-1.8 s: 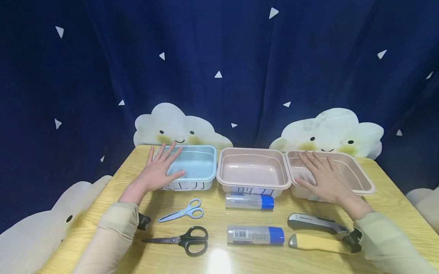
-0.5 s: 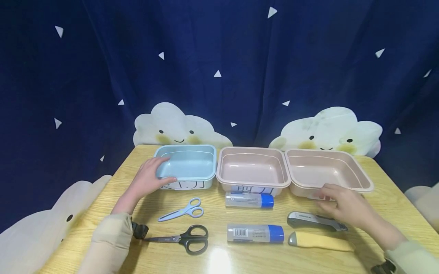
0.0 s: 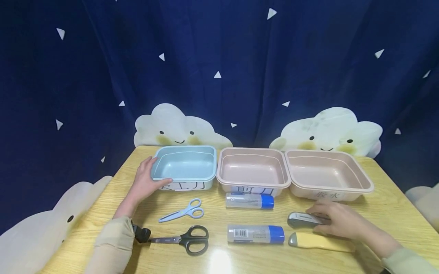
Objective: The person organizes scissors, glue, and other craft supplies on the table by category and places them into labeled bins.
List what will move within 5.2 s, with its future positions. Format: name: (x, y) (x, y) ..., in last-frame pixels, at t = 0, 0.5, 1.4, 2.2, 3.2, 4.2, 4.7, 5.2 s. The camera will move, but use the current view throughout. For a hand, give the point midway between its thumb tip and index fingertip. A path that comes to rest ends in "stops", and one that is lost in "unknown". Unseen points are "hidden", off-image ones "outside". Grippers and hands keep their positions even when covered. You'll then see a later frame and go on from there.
black and silver utility knife: (314, 221) (314, 222) (302, 207) (272, 186) (232, 168) (200, 168) (190, 169) (188, 173)
right hand: (310, 222) (310, 221) (302, 207) (274, 186) (236, 169) (205, 166) (195, 169) (191, 170)

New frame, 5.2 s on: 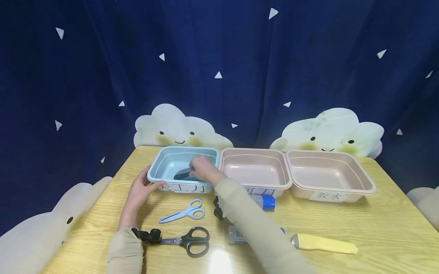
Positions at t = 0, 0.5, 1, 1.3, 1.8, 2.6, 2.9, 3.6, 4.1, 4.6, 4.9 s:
yellow utility knife: (324, 244) (324, 244) (324, 244) (324, 244) (324, 244) (324, 244) (324, 244) (324, 244) (321, 246) (317, 240) (306, 224)
right hand: (192, 171) (192, 174) (193, 172) (199, 169) (219, 172) (269, 194) (283, 207) (320, 246) (336, 251) (335, 246) (326, 230)

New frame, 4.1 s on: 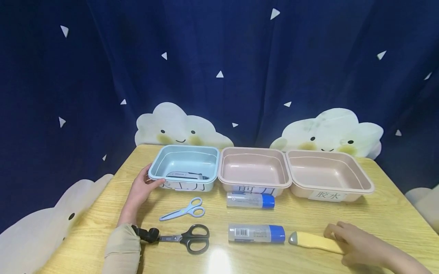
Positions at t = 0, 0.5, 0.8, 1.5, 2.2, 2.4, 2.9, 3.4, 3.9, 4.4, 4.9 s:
yellow utility knife: (320, 242) (316, 235) (306, 220) (261, 188) (227, 164) (219, 161) (205, 160) (194, 162) (187, 166) (189, 168) (191, 168)
right hand: (335, 249) (333, 245) (325, 229) (281, 192) (244, 169) (236, 166) (222, 163) (209, 165) (199, 166) (200, 172) (200, 170)

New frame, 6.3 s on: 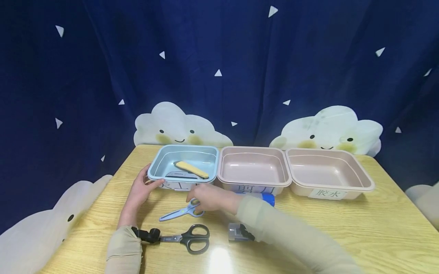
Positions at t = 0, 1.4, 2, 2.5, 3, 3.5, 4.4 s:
light blue scissors: (185, 212) (188, 210) (194, 205) (213, 183) (237, 170) (252, 166) (254, 173)
clear glue bottle with blue cap: (240, 232) hidden (254, 213) stops
right hand: (193, 207) (199, 209) (205, 203) (222, 182) (245, 168) (259, 165) (261, 169)

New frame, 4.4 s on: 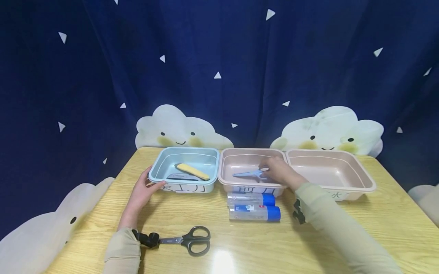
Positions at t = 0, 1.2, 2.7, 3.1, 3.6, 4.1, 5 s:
black-handled scissors: (182, 241) (182, 241) (185, 239) (193, 229) (208, 207) (229, 183) (253, 169)
right hand: (262, 170) (230, 188) (195, 238) (203, 228) (219, 208) (240, 183) (265, 167)

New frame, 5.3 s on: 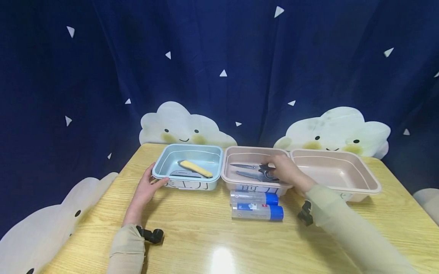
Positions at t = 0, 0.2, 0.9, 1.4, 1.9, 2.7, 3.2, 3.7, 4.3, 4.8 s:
clear glue bottle with blue cap: (257, 212) (257, 212) (257, 212) (257, 212) (257, 212) (257, 212) (256, 212) (261, 213) (284, 197) (307, 178)
right hand: (267, 168) (266, 169) (266, 172) (262, 171) (261, 181) (254, 211) (254, 212) (257, 211) (283, 195) (308, 177)

